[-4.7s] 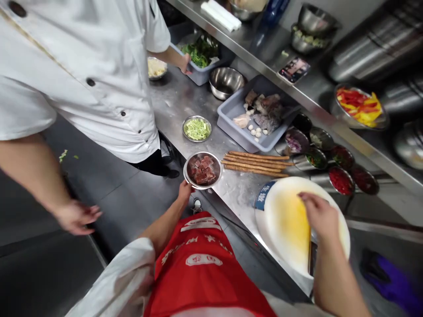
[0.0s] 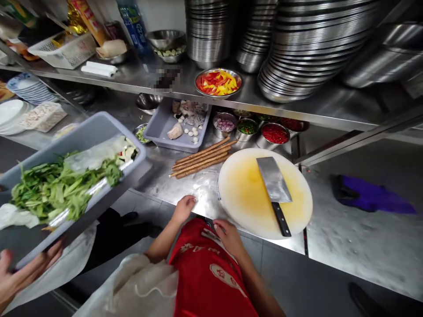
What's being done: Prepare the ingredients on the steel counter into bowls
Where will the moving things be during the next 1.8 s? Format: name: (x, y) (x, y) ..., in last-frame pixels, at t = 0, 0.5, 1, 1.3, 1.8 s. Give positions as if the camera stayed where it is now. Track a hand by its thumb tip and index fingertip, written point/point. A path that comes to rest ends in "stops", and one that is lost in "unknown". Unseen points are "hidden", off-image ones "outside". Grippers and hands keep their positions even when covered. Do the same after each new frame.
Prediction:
left hand: (194, 200)/(196, 199) (198, 171)/(189, 156) (201, 172)/(191, 163) (203, 169)/(194, 160) (199, 176)/(202, 168)
right hand: (215, 224)/(210, 223) (227, 214)/(222, 215) (228, 219)/(223, 222) (225, 213)/(221, 216) (194, 199)/(191, 199)

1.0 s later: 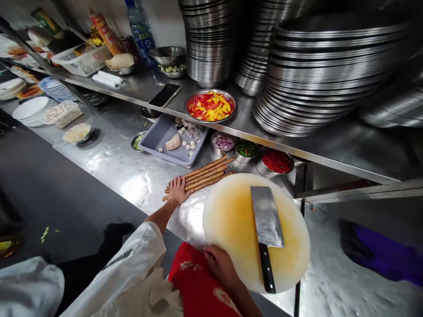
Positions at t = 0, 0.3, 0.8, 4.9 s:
left hand: (192, 189)/(183, 177) (194, 186)/(187, 175) (188, 193)/(194, 185) unknown
right hand: (206, 252)/(201, 253) (204, 244)/(200, 245) (175, 221)/(173, 220) unknown

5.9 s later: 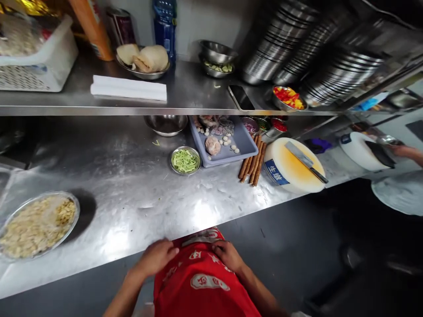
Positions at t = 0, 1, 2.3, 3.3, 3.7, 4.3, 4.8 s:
crumpled clear plastic bag: hidden hidden (233, 122) (238, 130) stops
left hand: (177, 243)/(175, 249) (220, 161)/(216, 166) (221, 167)/(221, 171) (221, 167)/(222, 171) (222, 167)/(223, 170) (222, 166)/(222, 172) (221, 167)/(220, 173)
right hand: (212, 246)/(212, 255) (225, 162)/(225, 168) (226, 119)/(224, 119) (226, 140)/(224, 132) (216, 131)/(218, 129) unknown

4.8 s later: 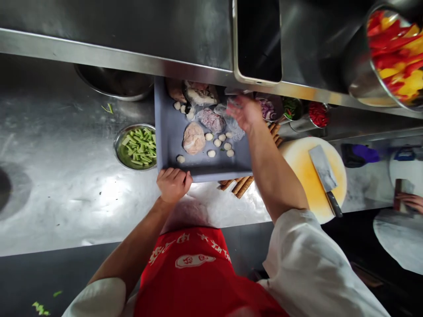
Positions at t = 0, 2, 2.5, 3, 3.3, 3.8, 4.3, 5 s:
right hand: (241, 94)/(234, 94) (132, 278)/(131, 277) (190, 288)/(186, 285) (256, 255)/(253, 251) (262, 243)/(260, 241) (258, 237)/(257, 237) (257, 232)/(255, 233) (257, 233)/(255, 232)

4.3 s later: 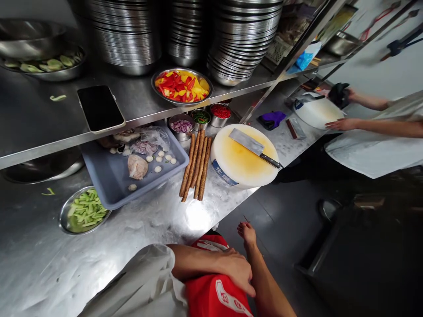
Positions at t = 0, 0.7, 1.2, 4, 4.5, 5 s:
empty shallow steel bowl: hidden hidden hidden (352, 27) (366, 184) outside
left hand: (253, 293)/(242, 283) (251, 293)/(242, 282) (246, 267)/(238, 264) (354, 59)/(327, 64) (398, 171)/(391, 175) outside/(409, 204)

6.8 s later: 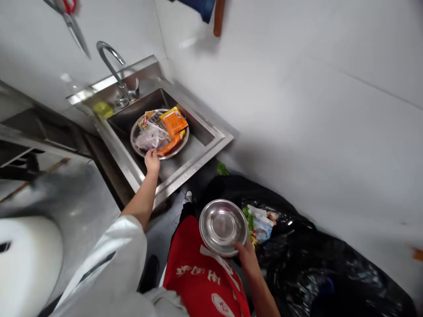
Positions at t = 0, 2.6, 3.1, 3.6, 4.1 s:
empty shallow steel bowl: (223, 227) (205, 146) (206, 145) (189, 143) (166, 137)
right hand: (234, 240)/(233, 229) (208, 148)/(214, 151) (209, 147)/(215, 150) (193, 145)/(196, 145) (172, 137)/(174, 130)

